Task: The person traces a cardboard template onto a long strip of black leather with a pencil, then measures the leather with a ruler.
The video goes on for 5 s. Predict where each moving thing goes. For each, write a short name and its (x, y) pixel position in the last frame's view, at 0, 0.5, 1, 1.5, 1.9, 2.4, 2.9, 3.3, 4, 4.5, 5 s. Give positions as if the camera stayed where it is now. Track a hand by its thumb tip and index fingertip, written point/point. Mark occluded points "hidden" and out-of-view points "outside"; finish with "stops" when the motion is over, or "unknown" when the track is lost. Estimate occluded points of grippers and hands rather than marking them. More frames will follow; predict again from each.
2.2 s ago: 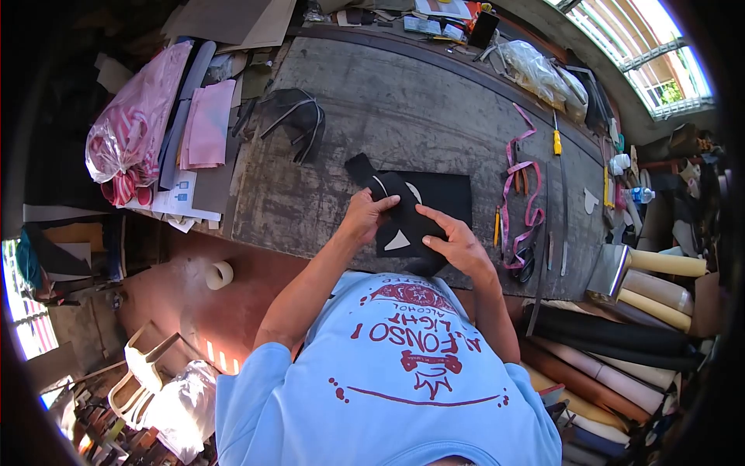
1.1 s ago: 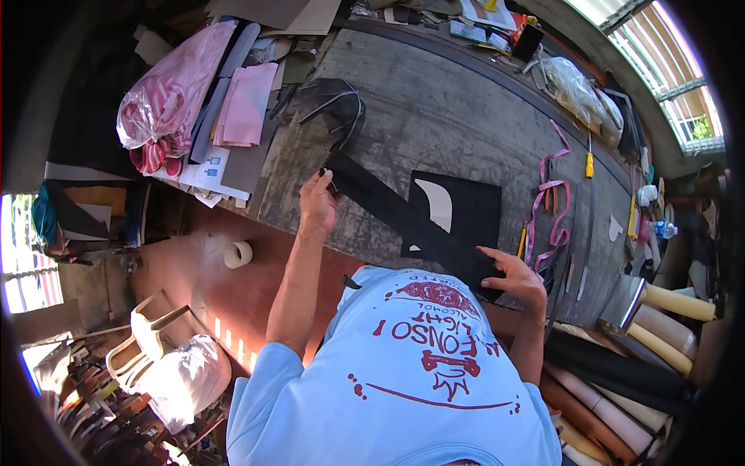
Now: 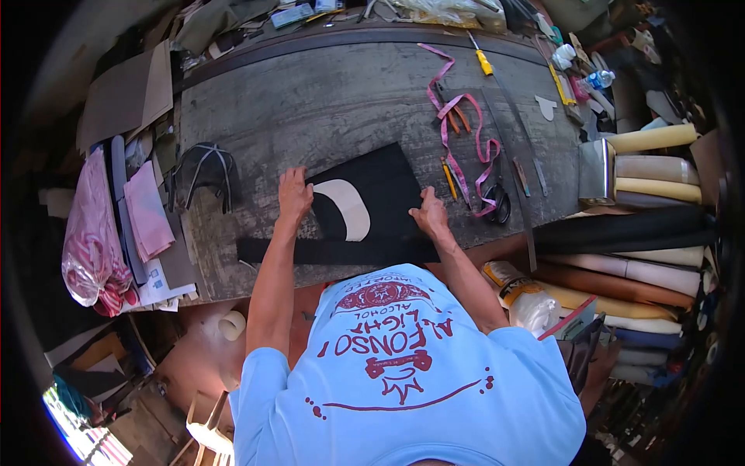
long black leather strip: (340, 252) (340, 252) (340, 252) (331, 253) (332, 249) (381, 199) (343, 224) (337, 227) stops
black rectangular fabric piece: (370, 196) (353, 122) (343, 118) stops
white crescent cardboard template: (350, 206) (333, 133) (325, 125) stops
pink measuring tape: (463, 134) (463, 134) (463, 134) (463, 134) (463, 134) (463, 134) (463, 134) (463, 134) (453, 133) (402, 229) (328, 236)
small thin white stick: (246, 264) (247, 263) (249, 262) hidden hidden hidden (291, 161) stops
left hand: (308, 185)/(305, 172) (286, 111)/(283, 103) (257, 268)/(247, 263) (248, 248)/(241, 247) (297, 228)/(286, 218) (283, 260)/(282, 249) (243, 249)/(237, 244) (233, 255)/(222, 245) (383, 203)/(375, 176) (335, 260)/(335, 260) (247, 262)/(240, 260)
right hand: (412, 211)/(425, 194) (418, 139)/(424, 133) (490, 214)/(492, 210) (383, 227)/(379, 215) (302, 231)/(294, 209) (467, 155)/(466, 153) (430, 202)/(439, 205) (454, 167)/(458, 164) (459, 145)/(465, 142) (386, 244)/(386, 238) (345, 231)/(352, 231)

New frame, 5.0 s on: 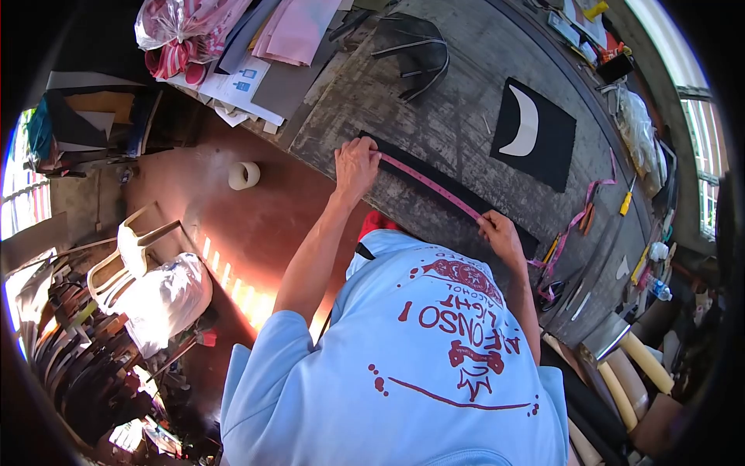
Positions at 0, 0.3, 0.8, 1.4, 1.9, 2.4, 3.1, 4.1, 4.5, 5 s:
pink measuring tape: (471, 212) (469, 205) (469, 203) (528, 239) (533, 239) (531, 238) (532, 238) (529, 236) (533, 234) (544, 230)
left hand: (378, 157)/(373, 150) (378, 174)/(373, 151) (400, 177)/(384, 145) (400, 176)/(392, 147) stops
right hand: (481, 220)/(481, 224) (476, 210)/(478, 217) (476, 208)/(478, 216) (544, 249)/(547, 251) (547, 248)/(550, 252) (546, 247)/(548, 250) (545, 245)/(548, 248) (546, 245)/(548, 248) (551, 246)/(554, 248) (566, 248)/(569, 250)

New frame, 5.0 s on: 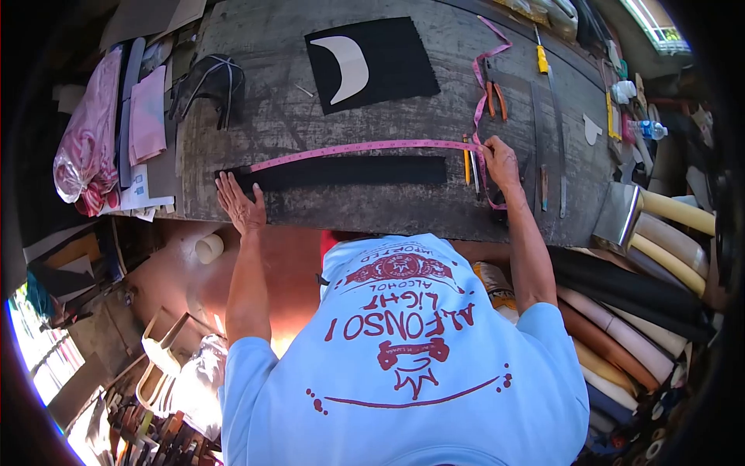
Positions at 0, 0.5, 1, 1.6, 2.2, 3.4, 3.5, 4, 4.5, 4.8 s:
pink measuring tape: (425, 143) (416, 144) (413, 143) (404, 147) (401, 166) (399, 158) (400, 158) (411, 160) (428, 164) (433, 163)
left hand: (254, 185)/(229, 171) (257, 173)/(248, 156) (254, 169)/(250, 155) (232, 171)/(232, 165) (244, 195)/(224, 181) (255, 191)/(231, 177) (256, 191)/(231, 178) (257, 189)/(232, 176) (258, 187)/(236, 173) (257, 187)/(237, 172)
right hand: (481, 146)/(488, 145) (434, 171)/(443, 153) (439, 168)/(451, 150) (481, 151)/(483, 149) (457, 162)/(465, 162) (458, 161)/(466, 163) (458, 161)/(466, 163) (459, 162)/(467, 163) (480, 173)/(485, 169) (542, 208)/(546, 207)

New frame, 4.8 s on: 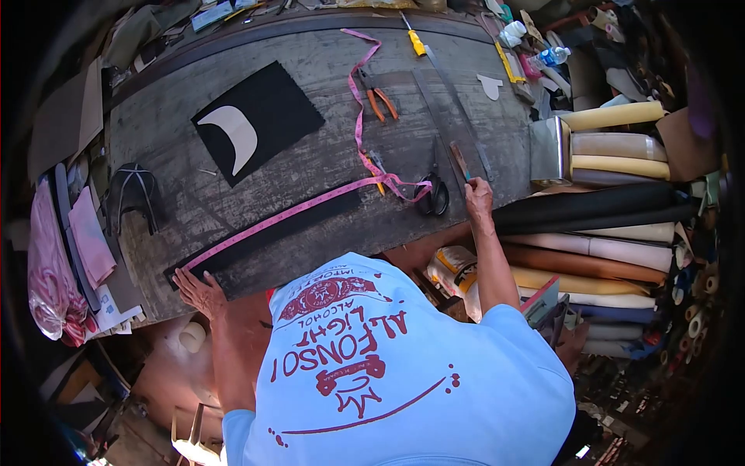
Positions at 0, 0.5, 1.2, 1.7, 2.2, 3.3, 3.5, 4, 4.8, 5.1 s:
pink measuring tape: (349, 188) (349, 188) (349, 188) (349, 188) (349, 188) (349, 188) (349, 188) (349, 188) (349, 188) (323, 197)
steel ruler: (463, 114) (463, 114) (450, 92) (451, 134) (217, 314) (185, 327) (185, 327) (183, 323) (190, 331) (200, 336)
flat knife with brown and teal handle: (460, 162) (456, 152) hidden hidden hidden hidden hidden hidden hidden (267, 228)
left hand: (203, 273)/(181, 267) (202, 274)/(181, 267) (193, 273)/(181, 267) (162, 291)/(154, 281) (171, 288)/(159, 272) (172, 297)/(160, 279) stops
right hand: (465, 183)/(469, 180) (457, 159)/(464, 151) (472, 144)/(480, 137) (431, 223)/(430, 214) (262, 371)/(264, 368) (226, 372)/(231, 368) (226, 371)/(232, 367) (216, 353)/(222, 351) (221, 338)/(224, 339) (264, 239)/(264, 233)

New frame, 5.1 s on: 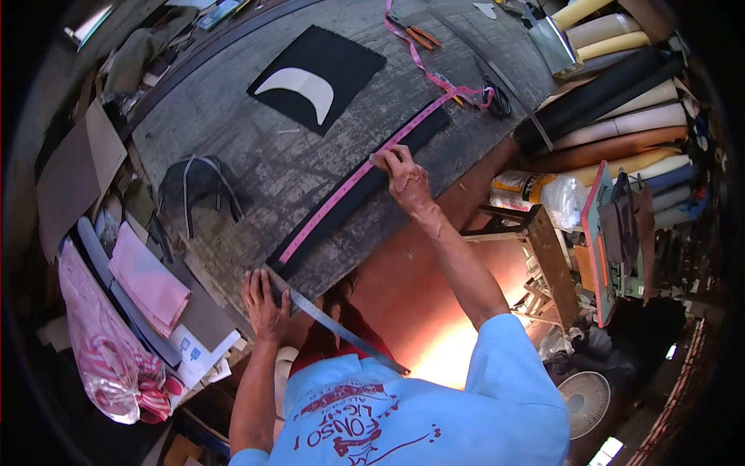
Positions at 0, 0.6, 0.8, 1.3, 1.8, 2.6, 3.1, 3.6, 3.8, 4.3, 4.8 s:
pink measuring tape: (407, 128) (394, 97) (396, 58) stops
steel ruler: (332, 324) (329, 317) (329, 316) (325, 313) (311, 312) (291, 313) (290, 311) (299, 321) (301, 324) stops
flat knife with brown and teal handle: (378, 161) (400, 81) stops
white and blue marking pen: hidden (472, 93) (472, 93) (472, 105) (471, 116) (323, 340) (313, 335) (313, 329) (291, 276) (285, 277) (289, 283)
right hand: (387, 163)/(383, 159) (417, 82)/(413, 81) (420, 60)/(415, 42) (469, 91)/(466, 80) (492, 118)/(490, 122) (309, 322)/(303, 304) (308, 322)/(297, 304) (299, 305)/(288, 289) (274, 272)/(270, 263) (269, 274)/(265, 266) (280, 287)/(275, 281)

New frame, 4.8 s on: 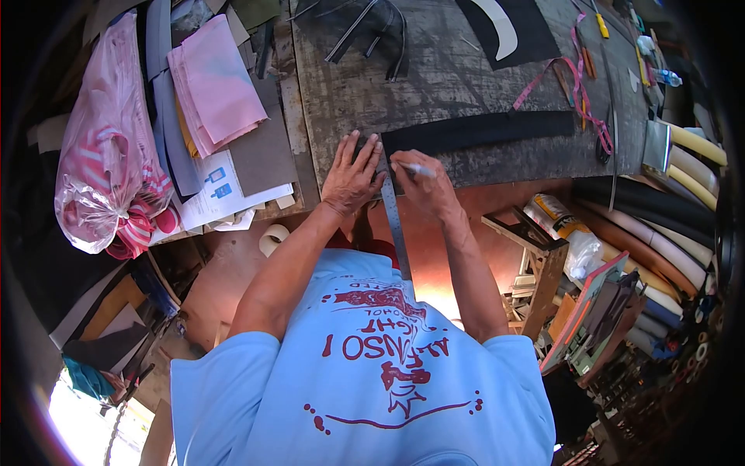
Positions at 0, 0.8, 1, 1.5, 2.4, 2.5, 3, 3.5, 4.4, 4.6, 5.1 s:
pink measuring tape: (567, 61) (567, 61) (567, 61) (567, 61) (567, 61) (567, 61) (567, 61) (557, 59) (529, 115) stops
steel ruler: (393, 217) (393, 215) (393, 216) (394, 208) (396, 196) (435, 190) (619, 97) (611, 94) (611, 94) (611, 94) hidden
white and blue marking pen: (417, 169) (422, 150) (419, 163) (423, 159) (421, 249) (450, 244) (615, 121) (582, 98) (562, 111) stops
right hand: (397, 166)/(395, 159) (395, 145)/(395, 136) (393, 148)/(393, 138) (397, 148)/(395, 137) (413, 260)/(420, 248) (442, 254)/(449, 243) (611, 131)/(616, 124) (581, 110)/(585, 105) (565, 120)/(572, 123) stops

